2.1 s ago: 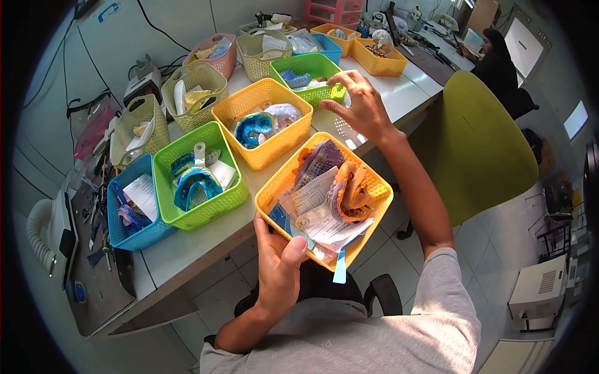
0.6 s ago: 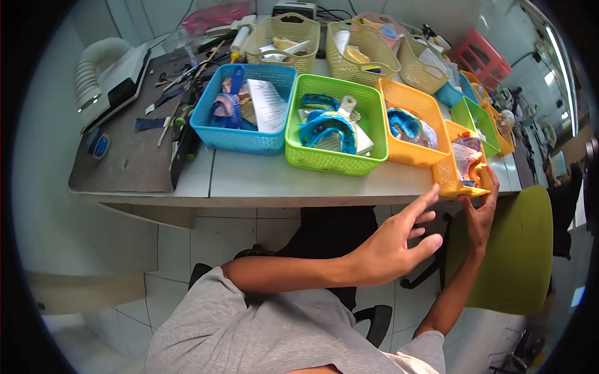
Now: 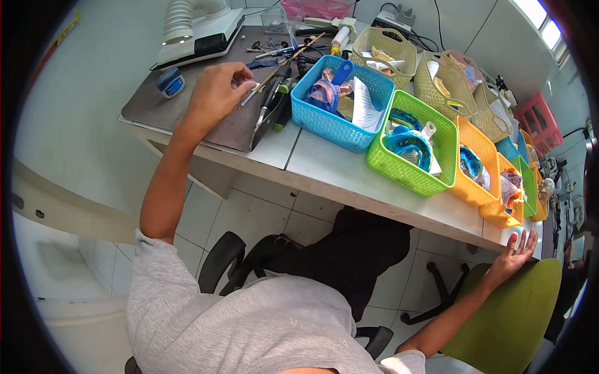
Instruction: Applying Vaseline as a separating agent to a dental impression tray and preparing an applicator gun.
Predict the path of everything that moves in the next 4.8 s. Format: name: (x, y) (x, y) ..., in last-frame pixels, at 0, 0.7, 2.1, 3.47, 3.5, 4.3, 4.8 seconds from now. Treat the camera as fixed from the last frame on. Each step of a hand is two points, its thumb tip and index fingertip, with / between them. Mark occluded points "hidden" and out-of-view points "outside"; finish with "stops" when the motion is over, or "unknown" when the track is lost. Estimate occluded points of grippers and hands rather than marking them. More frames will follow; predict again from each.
wooden-handled paintbrush: (279, 67) (377, 269) (422, 287) (473, 314) (461, 329) (447, 314) (457, 306)
Vaseline jar with blue lid: (171, 83) (171, 83) (370, 265) (408, 233) (410, 234) (395, 226) (395, 229)
left hand: (251, 81)/(246, 76) (302, 220)/(311, 215) (367, 283)/(388, 254) (400, 255)/(415, 213) (400, 255)/(416, 212) (392, 248)/(410, 193) (391, 249)/(409, 197)
right hand: (515, 233)/(536, 230) (343, 268)/(370, 211) (379, 292)/(403, 265) (461, 350)/(486, 313) (451, 354)/(474, 328) (431, 273)/(437, 266) (439, 271)/(443, 262)

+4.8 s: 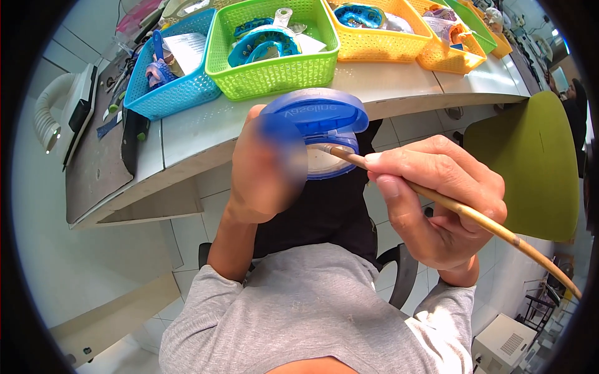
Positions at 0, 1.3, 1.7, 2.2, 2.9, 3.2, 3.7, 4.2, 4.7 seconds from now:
wooden-handled paintbrush: (454, 205) (443, 220) (451, 206) (446, 215) (457, 207) (463, 203) (528, 156) (472, 63) (506, 52)
Vaseline jar with blue lid: (318, 145) (318, 151) (320, 153) (322, 152) (326, 150) (303, 145) (76, 156) (86, 163) (82, 154)
orange and purple dental impression tray: (458, 33) (458, 33) (458, 33) (458, 33) (458, 33) (458, 33) (458, 33) (460, 36) (484, 21)
left hand: (309, 177)/(295, 101) (316, 174)/(303, 114) (318, 186)/(325, 114) (318, 189)/(325, 115) (320, 181)/(309, 107) (298, 179)/(273, 117) (80, 164)/(77, 161) (95, 172)/(85, 174) (103, 205)/(88, 207)
right hand: (391, 171)/(381, 156) (398, 195)/(369, 182) (410, 191)/(379, 176) (399, 190)/(372, 176) (388, 178)/(382, 158) (491, 213)/(472, 184) (537, 98)/(533, 86) (467, 42)/(450, 19) (493, 34)/(495, 14)

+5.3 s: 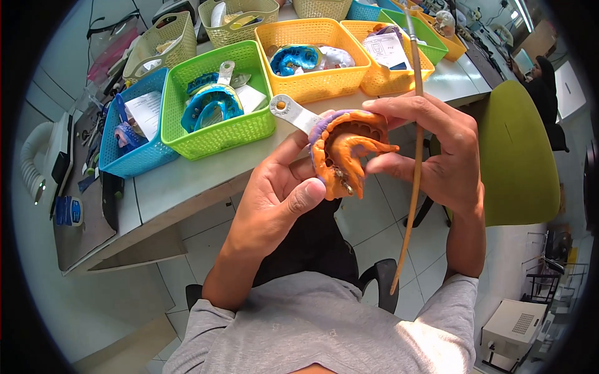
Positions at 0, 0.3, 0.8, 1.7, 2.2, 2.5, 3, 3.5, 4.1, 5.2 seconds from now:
wooden-handled paintbrush: (418, 150) (460, 185) (390, 225) (394, 223) (394, 226) (401, 217) (412, 171) (401, 154) (406, 164) (395, 176)
orange and purple dental impression tray: (344, 150) (285, 150) (278, 148) (278, 148) (277, 148) (279, 148) (287, 147) (284, 151) (286, 150) (290, 145)
left hand: (326, 184)/(331, 122) (273, 192)/(269, 130) (277, 182)/(255, 129) (279, 186)/(256, 133) (273, 185)/(256, 134) (280, 187)/(256, 129) (289, 188)/(271, 130) (286, 189)/(263, 128) (287, 188)/(267, 127) (303, 189)/(266, 125)
right hand: (372, 167)/(376, 104) (492, 247)/(470, 149) (381, 229)/(388, 219) (379, 222)/(379, 214) (381, 222)/(383, 212) (385, 210)/(387, 200) (387, 180)/(389, 163) (378, 161)/(373, 142) (384, 174)/(377, 158) (367, 180)/(366, 163)

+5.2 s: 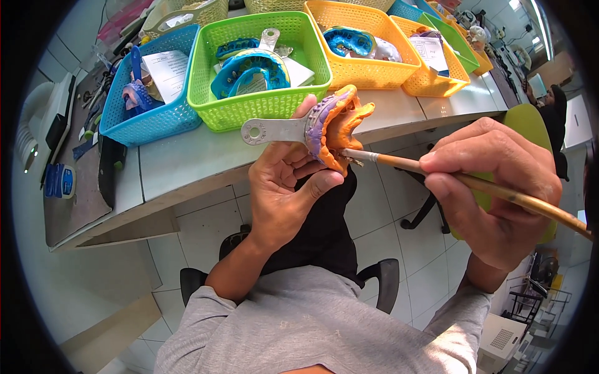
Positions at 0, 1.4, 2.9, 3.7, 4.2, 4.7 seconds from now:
wooden-handled paintbrush: (463, 180) (462, 221) (463, 224) (460, 205) (438, 206) (430, 218)
orange and purple dental impression tray: (335, 129) (324, 123) (333, 131) (336, 132) (297, 130) (288, 132)
left hand: (345, 178)/(308, 103) (334, 172)/(292, 107) (328, 178)/(298, 118) (330, 177)/(308, 120) (313, 180)/(278, 136) (308, 189)/(266, 133)
right hand: (435, 179)/(439, 163) (422, 207)/(428, 191) (419, 210)/(426, 193) (418, 194)/(422, 182) (424, 186)/(429, 177) (414, 200)/(419, 190)

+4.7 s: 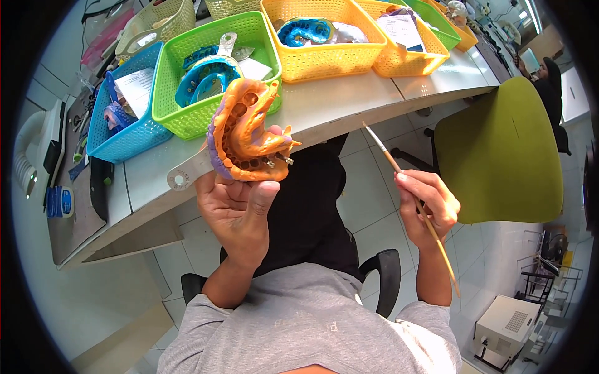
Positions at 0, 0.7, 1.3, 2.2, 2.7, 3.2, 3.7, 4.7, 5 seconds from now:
wooden-handled paintbrush: (418, 205) (441, 185) (448, 221) (438, 247) (432, 247) (428, 250) (435, 244) (412, 257) (415, 253)
orange and purple dental impression tray: (247, 131) (240, 138) (284, 156) (293, 159) (293, 163) (293, 162) (301, 161) (282, 142) (279, 141)
left hand: (270, 185)/(230, 135) (256, 191)/(215, 136) (278, 216)/(270, 142) (300, 214)/(278, 151) (282, 213)/(282, 150) (281, 210)/(282, 152) (282, 198)/(290, 148) (262, 180)/(261, 128) (280, 189)/(242, 125)
right hand: (401, 187)/(402, 176) (434, 166)/(425, 157) (426, 232)/(450, 203) (391, 233)/(407, 218) (406, 236)/(412, 231) (402, 231)/(387, 237) (401, 219)/(392, 226) (382, 236)/(388, 236) (386, 237)/(396, 238)

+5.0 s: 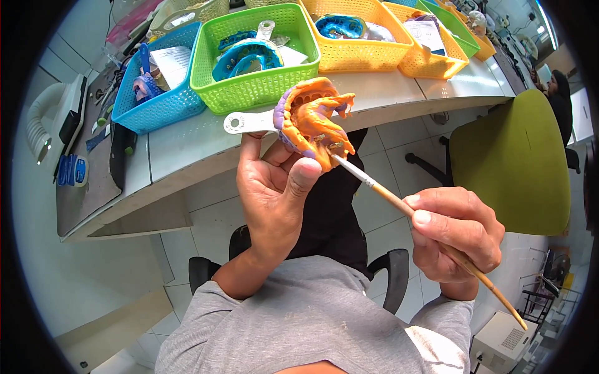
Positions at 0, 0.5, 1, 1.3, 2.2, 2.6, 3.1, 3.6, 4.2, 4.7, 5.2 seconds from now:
wooden-handled paintbrush: (435, 234) (435, 237) (425, 240) (461, 191) (459, 196) (449, 223) (452, 220) (450, 233) (458, 195) (447, 207) (451, 212)
orange and purple dental impression tray: (313, 122) (310, 124) (298, 122) (313, 125) (321, 126) (317, 124) (311, 122) (315, 118) (309, 117) (307, 123) (303, 116)
left hand: (313, 163)/(275, 106) (320, 170)/(270, 108) (319, 178)/(252, 115) (324, 178)/(274, 129) (328, 186)/(292, 141) (324, 184)/(289, 142) (317, 180)/(283, 143) (317, 178)/(276, 119) (304, 172)/(280, 111) (304, 169)/(279, 111) (298, 158)/(278, 105)
right hand: (407, 219)/(420, 215) (404, 221)/(418, 217) (403, 215)/(412, 213) (431, 188)/(440, 171) (447, 205)/(454, 174) (407, 209)/(424, 192) (405, 209)/(424, 188) (396, 196)/(413, 182) (437, 201)/(447, 174) (419, 194)/(434, 179) (414, 196)/(428, 185)

